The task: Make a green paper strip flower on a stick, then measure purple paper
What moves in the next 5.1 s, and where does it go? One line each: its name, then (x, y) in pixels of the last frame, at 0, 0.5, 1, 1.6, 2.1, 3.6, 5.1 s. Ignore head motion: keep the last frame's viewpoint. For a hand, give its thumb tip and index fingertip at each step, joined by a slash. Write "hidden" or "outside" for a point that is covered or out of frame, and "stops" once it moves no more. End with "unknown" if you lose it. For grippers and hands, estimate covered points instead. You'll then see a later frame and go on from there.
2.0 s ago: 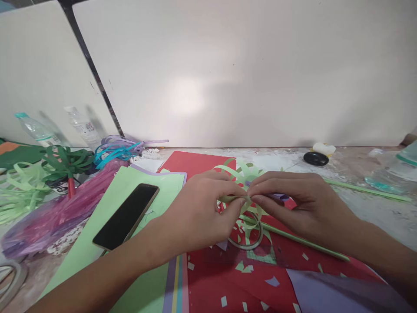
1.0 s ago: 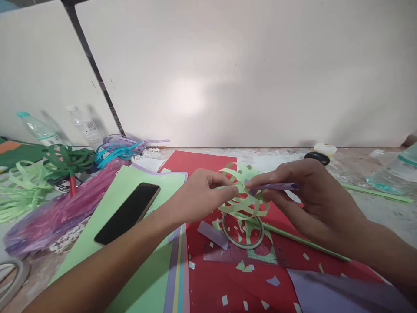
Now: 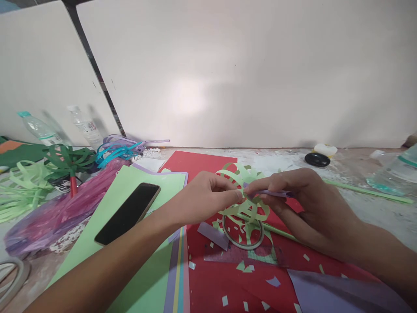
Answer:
light green paper strip flower with purple tube: (242, 193) (240, 194) (229, 177) (235, 127) (209, 166) (211, 167) (199, 165)
rolled green paper stick: (284, 234) (284, 234) (284, 234) (284, 234) (284, 234) (255, 212) (321, 157)
left hand: (245, 193)/(238, 209) (241, 192)/(237, 203) (227, 173)/(225, 182) (221, 160)/(223, 165) (225, 183)/(227, 185) (223, 177)/(222, 179) (222, 170)/(224, 167)
right hand: (267, 200)/(269, 195) (264, 202)/(265, 188) (254, 166)/(245, 201) (224, 154)/(237, 167) (284, 236)/(288, 236) (276, 222)/(251, 205) (294, 163)/(289, 157)

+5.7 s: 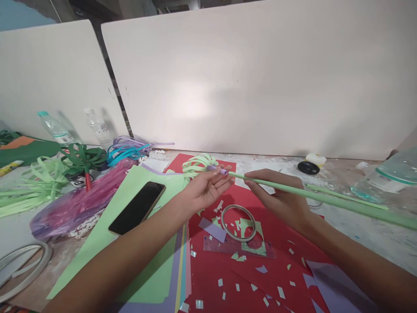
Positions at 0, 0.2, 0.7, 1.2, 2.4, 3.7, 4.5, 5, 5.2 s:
light green paper strip flower with purple tube: (200, 166) (201, 167) (203, 168) (204, 173) (201, 188) (200, 188) (210, 192) (214, 185) (215, 185)
rolled green paper stick: (306, 194) (302, 202) (301, 207) (302, 206) (268, 173) (246, 181) (259, 179) (264, 177) (265, 177)
left hand: (220, 169)/(223, 167) (222, 170)/(226, 168) (226, 171)/(231, 168) (231, 173)/(233, 174) (236, 177)/(239, 177) (230, 173)/(239, 181) (230, 279)/(231, 293) (192, 195)/(197, 194) (192, 192)/(196, 190)
right hand: (248, 182)/(243, 180) (248, 184)/(243, 181) (247, 184)/(246, 183) (242, 183)/(244, 184) (266, 172)/(265, 177) (264, 179)/(263, 176) (265, 177)/(264, 176) (270, 176)/(270, 173) (270, 176)/(271, 174)

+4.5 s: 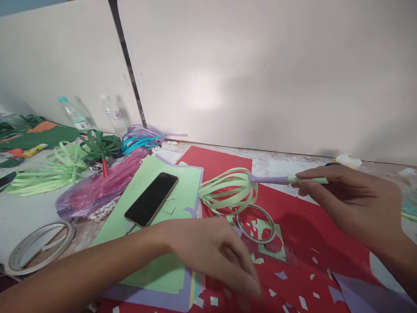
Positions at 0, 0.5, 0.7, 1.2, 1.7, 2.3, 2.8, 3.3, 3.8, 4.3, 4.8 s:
light green paper strip flower with purple tube: (229, 190) (234, 182) (235, 182) (239, 175) (243, 173) (243, 172) (243, 172) (240, 180) (231, 178) (244, 123) (262, 115)
rolled green paper stick: (290, 180) (298, 179) (299, 179) (302, 179) (302, 173) (303, 170) (304, 168) (289, 196) (258, 188) (271, 154) (261, 163)
left hand: (259, 288)/(258, 302) (208, 191)/(213, 189) (208, 187)/(211, 185) (215, 177)/(215, 183) (221, 179)/(220, 180) (222, 176)/(223, 172) (221, 177)/(224, 172) (223, 179)/(223, 180) (220, 181)/(221, 181) (250, 158)/(248, 157) (263, 146)/(266, 148)
right hand: (300, 179)/(297, 178) (307, 178)/(307, 175) (307, 178)/(308, 176) (312, 179)/(311, 178) (309, 174)/(311, 171) (311, 171)/(312, 167) (310, 166)/(311, 165) (307, 202)/(298, 202) (274, 197)/(265, 194) (273, 154)/(278, 158) (261, 161)/(255, 172)

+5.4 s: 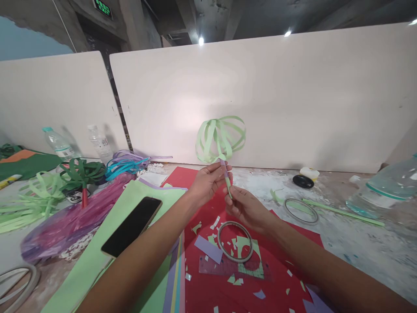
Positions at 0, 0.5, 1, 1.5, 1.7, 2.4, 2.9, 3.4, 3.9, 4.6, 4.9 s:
light green paper strip flower with purple tube: (221, 141) (215, 140) (221, 145) (218, 143) (222, 140) (223, 143) (221, 138) (225, 136) (225, 136) (215, 137) (209, 138)
left hand: (227, 167)/(228, 165) (231, 170)/(230, 168) (236, 174)/(227, 173) (231, 172)/(228, 169) (231, 173)/(229, 171) (233, 179)/(229, 174) (232, 174)/(233, 174) (230, 171)/(231, 168) (232, 173)/(232, 170) (227, 166)/(224, 163) (221, 163)/(216, 160)
right hand: (230, 186)/(228, 197) (231, 186)/(226, 194) (223, 191)/(226, 194) (227, 188)/(228, 191) (228, 188)/(227, 196) (224, 195)/(231, 199) (232, 190)/(227, 197) (228, 187)/(227, 197) (229, 188)/(227, 195) (229, 191)/(226, 197) (226, 194)/(219, 204)

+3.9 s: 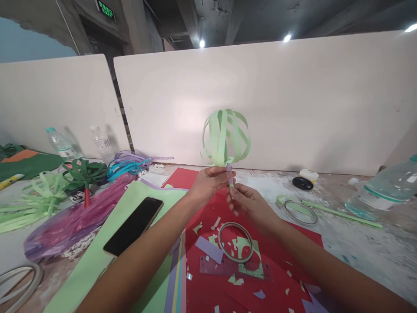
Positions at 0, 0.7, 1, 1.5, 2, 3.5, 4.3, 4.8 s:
light green paper strip flower with purple tube: (226, 138) (217, 140) (211, 141) (208, 143) (209, 143) (211, 178) stops
rolled green paper stick: (231, 183) (227, 182) (222, 181) (223, 183) (223, 183) hidden hidden hidden
thin white tape roll: (235, 242) (235, 242) (235, 242) (235, 242) (235, 242) (239, 212) (236, 204) (236, 202)
left hand: (233, 174)/(233, 172) (228, 168)/(225, 165) (223, 164)/(217, 161) (221, 162)/(220, 163) (222, 164)/(220, 165) (232, 211)/(236, 212) (226, 200)/(229, 197) (225, 203)/(229, 199)
right hand: (230, 189)/(228, 196) (230, 192)/(227, 198) (227, 195)/(221, 205) (230, 194)/(224, 205) (228, 195)/(224, 206) (246, 211)/(242, 210) (247, 216)/(240, 212) (249, 207)/(241, 204)

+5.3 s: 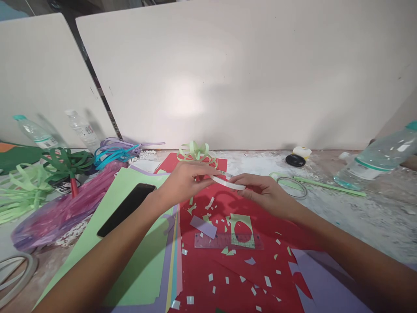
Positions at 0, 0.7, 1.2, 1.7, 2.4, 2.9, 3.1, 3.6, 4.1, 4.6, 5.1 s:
thin white tape roll: (228, 181) (239, 174) (238, 181) (236, 185) (235, 202) (235, 204) (232, 196) (230, 214) (223, 214) (217, 225) (231, 227)
left hand: (213, 180)/(222, 177) (228, 190)/(227, 189) (231, 198)/(234, 195) (223, 185)/(233, 181) (232, 201)/(239, 200) (225, 201)/(235, 206) (226, 186)/(230, 190) (234, 191)/(232, 194) (229, 198)/(233, 198) (223, 206)/(232, 210) (232, 204)/(234, 206)
right hand: (238, 191)/(228, 188) (252, 172)/(241, 176) (247, 178)/(245, 163) (246, 188)/(242, 188) (238, 206)/(240, 210) (231, 209)/(237, 212) (227, 205)/(238, 197) (231, 195)/(233, 202) (235, 193)/(234, 195) (237, 214)/(232, 210) (241, 202)/(239, 209)

